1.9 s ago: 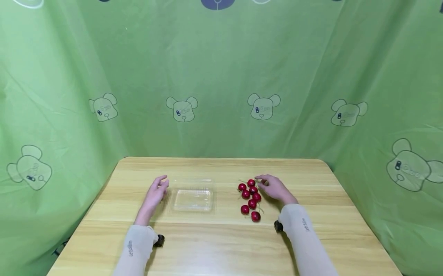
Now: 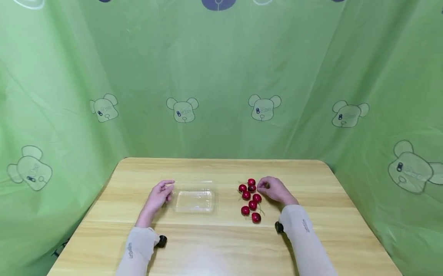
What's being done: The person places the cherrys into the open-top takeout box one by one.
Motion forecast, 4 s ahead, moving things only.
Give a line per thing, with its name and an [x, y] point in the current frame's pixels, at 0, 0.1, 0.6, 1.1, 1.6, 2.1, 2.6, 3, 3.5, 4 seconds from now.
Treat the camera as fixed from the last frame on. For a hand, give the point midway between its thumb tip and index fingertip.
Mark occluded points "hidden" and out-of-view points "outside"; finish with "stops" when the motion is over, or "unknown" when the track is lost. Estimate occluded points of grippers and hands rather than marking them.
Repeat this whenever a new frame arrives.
red cherry with stem: [252, 189] [252, 188] [252, 188] [252, 183] [249, 179] [244, 177] [239, 176] [230, 177] [221, 178] [213, 180]
right hand: [268, 188] [268, 188] [269, 186] [269, 183] [266, 179] [261, 178] [256, 176] [248, 176] [238, 177] [230, 177]

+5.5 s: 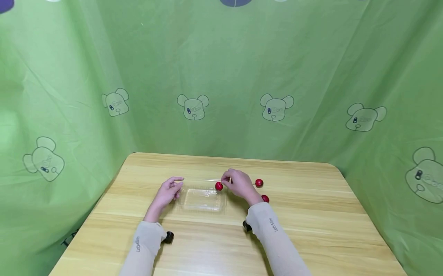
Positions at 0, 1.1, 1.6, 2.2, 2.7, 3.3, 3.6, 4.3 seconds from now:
right hand: [232, 182] [232, 184] [232, 184] [232, 184] [238, 180] [259, 179] [267, 181] [278, 189]

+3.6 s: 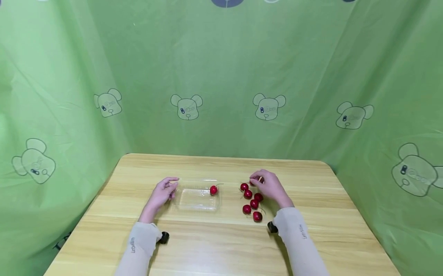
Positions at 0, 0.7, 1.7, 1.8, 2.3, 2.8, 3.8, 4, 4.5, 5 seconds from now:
red cherry with stem: [258, 197] [258, 197] [258, 196] [257, 195] [256, 193] [257, 189] [255, 183] [255, 182] [253, 180] [251, 179]
right hand: [261, 179] [272, 186] [268, 198] [268, 197] [268, 195] [268, 190] [269, 185] [269, 185] [267, 183] [265, 182]

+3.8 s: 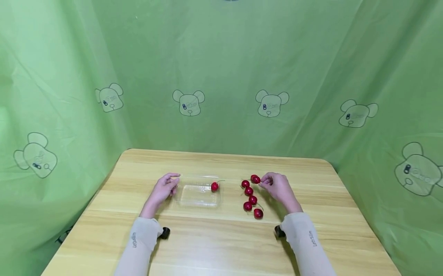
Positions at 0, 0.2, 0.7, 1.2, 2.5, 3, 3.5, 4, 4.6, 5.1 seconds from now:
red cherry with stem: [256, 180] [256, 180] [254, 178] [252, 176] [242, 175] [236, 177] [228, 178] [225, 179] [220, 182] [216, 187]
right hand: [271, 183] [270, 183] [268, 180] [267, 179] [258, 178] [252, 178] [246, 179] [242, 181] [236, 182] [231, 184]

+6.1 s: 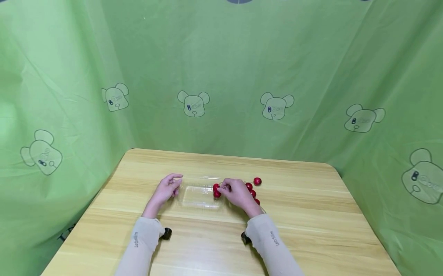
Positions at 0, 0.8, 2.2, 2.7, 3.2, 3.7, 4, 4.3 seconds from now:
right hand: [230, 189] [229, 190] [249, 185] [275, 200] [273, 208] [273, 208] [273, 206] [274, 200]

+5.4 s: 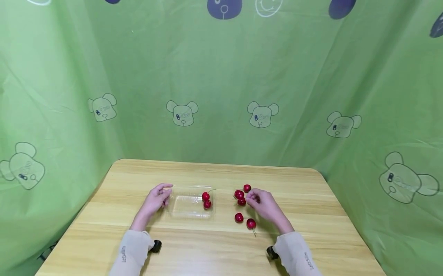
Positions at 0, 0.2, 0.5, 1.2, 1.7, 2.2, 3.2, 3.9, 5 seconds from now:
red cherry with stem: [240, 195] [237, 196] [232, 196] [225, 197] [219, 198] [210, 204] [208, 209] stops
right hand: [256, 199] [254, 199] [250, 199] [243, 199] [237, 199] [228, 202] [222, 205] stops

